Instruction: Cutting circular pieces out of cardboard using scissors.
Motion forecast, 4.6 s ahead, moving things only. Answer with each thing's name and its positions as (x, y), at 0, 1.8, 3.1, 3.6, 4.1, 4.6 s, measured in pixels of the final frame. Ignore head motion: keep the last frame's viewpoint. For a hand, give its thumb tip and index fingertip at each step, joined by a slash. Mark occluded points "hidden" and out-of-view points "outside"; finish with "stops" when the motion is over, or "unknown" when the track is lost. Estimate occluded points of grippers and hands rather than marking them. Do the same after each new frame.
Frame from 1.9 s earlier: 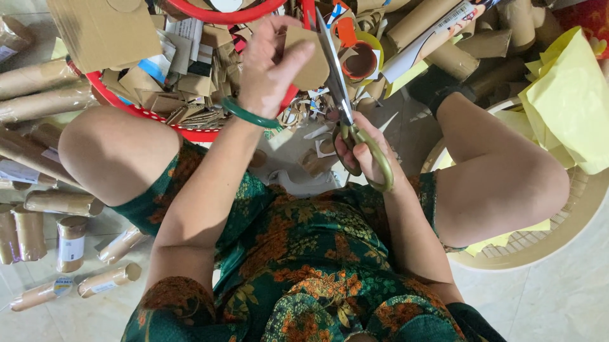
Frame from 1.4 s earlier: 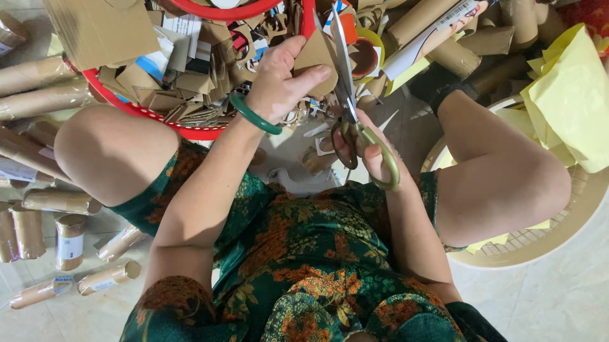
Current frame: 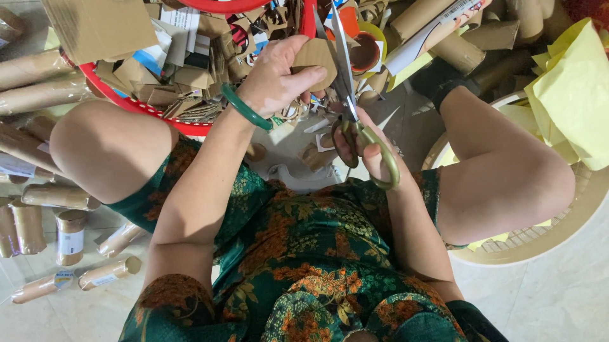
scissors with olive-gold handles: (350, 112) (383, 97) (339, 115) (340, 117) (344, 117) (346, 115)
right hand: (379, 153)/(333, 105) (397, 109)/(367, 91) (350, 156)/(336, 96) (356, 161)/(332, 100) (359, 162)/(334, 108) (363, 160)/(334, 106)

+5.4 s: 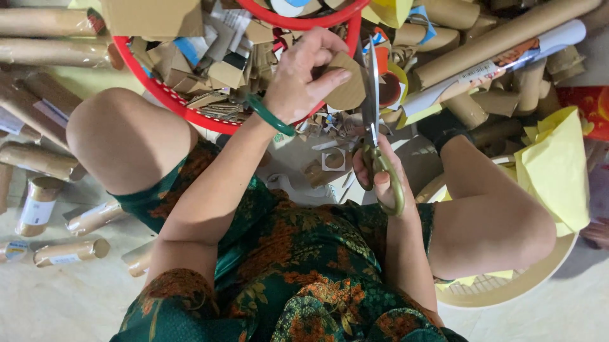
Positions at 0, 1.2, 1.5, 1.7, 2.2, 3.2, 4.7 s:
scissors with olive-gold handles: (373, 140) (358, 136) (361, 135) (368, 129) (363, 130) (361, 133) (359, 137)
brown corrugated cardboard piece: (344, 82) (330, 82) (332, 80) (342, 68) (334, 76) (334, 87) (324, 92)
left hand: (346, 73)/(339, 49) (342, 69)/(333, 59) (343, 63)/(335, 54) (351, 76)/(339, 58) (343, 84)/(343, 66) (332, 92)/(335, 77) (319, 85)/(316, 81)
right hand: (385, 181)/(358, 129) (376, 182)/(348, 125) (371, 171)/(348, 129) (375, 167)/(355, 120) (381, 166)/(346, 123) (382, 178)/(349, 120) (379, 185)/(346, 134)

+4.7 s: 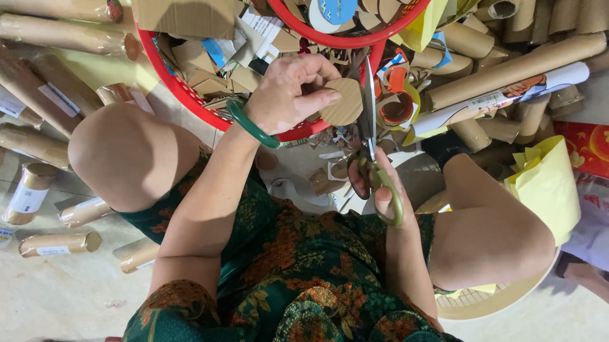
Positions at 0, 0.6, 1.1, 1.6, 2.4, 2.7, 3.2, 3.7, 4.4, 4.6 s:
scissors with olive-gold handles: (370, 149) (397, 150) (401, 154) (421, 140) (388, 137) (387, 137) (381, 137) (414, 153) (394, 150) (400, 155)
brown corrugated cardboard piece: (341, 102) (376, 104) (385, 101) hidden hidden hidden hidden hidden hidden hidden
brown cardboard piece with white strip: hidden hidden hidden hidden hidden hidden (320, 78) (354, 75) (372, 92) (377, 97)
left hand: (337, 94)/(334, 90) (376, 87)/(368, 82) (389, 77)/(382, 75) (315, 27)/(320, 28) (280, 77)/(283, 43) (278, 59)/(261, 16) (321, 98)/(307, 65) (347, 79)/(353, 69) (372, 102)/(378, 82) (376, 105)/(382, 82)
right hand: (388, 199)/(355, 144) (413, 194)/(375, 145) (401, 188)/(388, 152) (418, 166)/(403, 137) (377, 153)/(378, 131) (376, 155)/(378, 131) (375, 164)/(375, 135) (431, 200)/(397, 129) (397, 208)/(386, 132) (413, 211)/(384, 132)

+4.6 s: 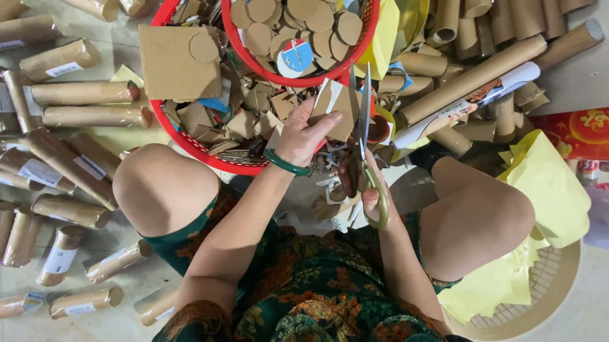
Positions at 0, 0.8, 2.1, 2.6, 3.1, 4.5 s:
scissors with olive-gold handles: (363, 152) (373, 163) (365, 161) (371, 158) stops
brown cardboard piece with white strip: (337, 110) (339, 125) (332, 122) (348, 109) (346, 122) (348, 126)
left hand: (337, 116)/(339, 98) (345, 131)/(343, 120) (342, 118)/(333, 120) (344, 118)/(346, 107) (351, 126)/(353, 118) (355, 138)/(358, 128)
right hand: (377, 195)/(351, 138) (387, 206)/(360, 162) (377, 200)/(352, 160) (373, 195)/(357, 154) (388, 202)/(364, 148) (391, 205)/(359, 161)

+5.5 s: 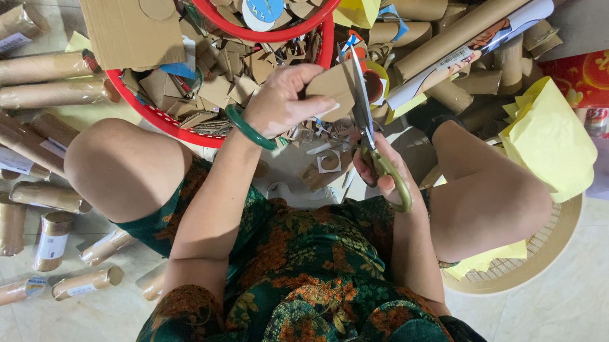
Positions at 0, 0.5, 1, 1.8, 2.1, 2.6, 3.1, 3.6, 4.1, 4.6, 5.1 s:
scissors with olive-gold handles: (367, 135) (367, 136) (368, 130) (365, 131) (357, 123) (356, 124) (364, 125) (371, 122) (378, 124) (385, 115) (354, 110)
brown cardboard piece with white strip: (330, 92) (335, 78) (341, 80) (330, 89) (329, 76) (331, 77) (341, 87) (344, 81) (350, 73) (313, 23) hidden
left hand: (332, 107)/(340, 90) (336, 89)/(341, 74) (342, 91)/(345, 80) (330, 91)/(334, 81) (336, 81)/(336, 68) (336, 84)/(334, 73) (344, 94)/(342, 84) (343, 85)/(344, 65) (338, 76)/(342, 63) (293, 31)/(298, 26) (265, 112)/(270, 97)
right hand: (390, 184)/(351, 136) (398, 189)/(352, 121) (383, 176)/(353, 126) (382, 177)/(349, 131) (362, 169)/(348, 118) (350, 171)/(351, 119) (370, 171)/(351, 118) (385, 173)/(360, 110) (383, 168)/(363, 127) (380, 142)/(370, 115) (343, 132)/(345, 102)

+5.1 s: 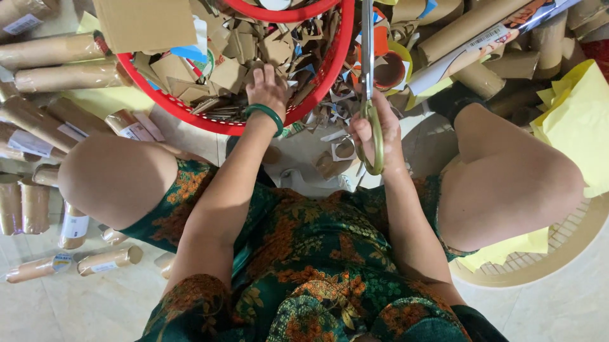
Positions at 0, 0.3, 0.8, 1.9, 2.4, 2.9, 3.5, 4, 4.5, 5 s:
scissors with olive-gold handles: (368, 95) (355, 99) (365, 101) (405, 85) (417, 100) (431, 94) (402, 92) (396, 96) (402, 92) (397, 89)
grey-white cardboard square: hidden hidden hidden (365, 29) (375, 37) (382, 39) (367, 31) (359, 35) (362, 25) (361, 6)
left hand: (276, 97)/(282, 82) (279, 104)/(281, 79) (285, 70)/(287, 74) (358, 36)/(364, 9) (367, 42)/(368, 9) (378, 48)/(381, 13) (369, 42)/(376, 26) (365, 46)/(369, 36) (366, 36)/(362, 30) (364, 27)/outside
right hand: (356, 118)/(360, 87) (343, 129)/(348, 95) (358, 142)/(360, 95) (414, 162)/(391, 69) (424, 170)/(402, 101) (448, 168)/(409, 84) (412, 173)/(394, 74) (406, 170)/(388, 89) (419, 165)/(383, 96) (420, 168)/(386, 80)

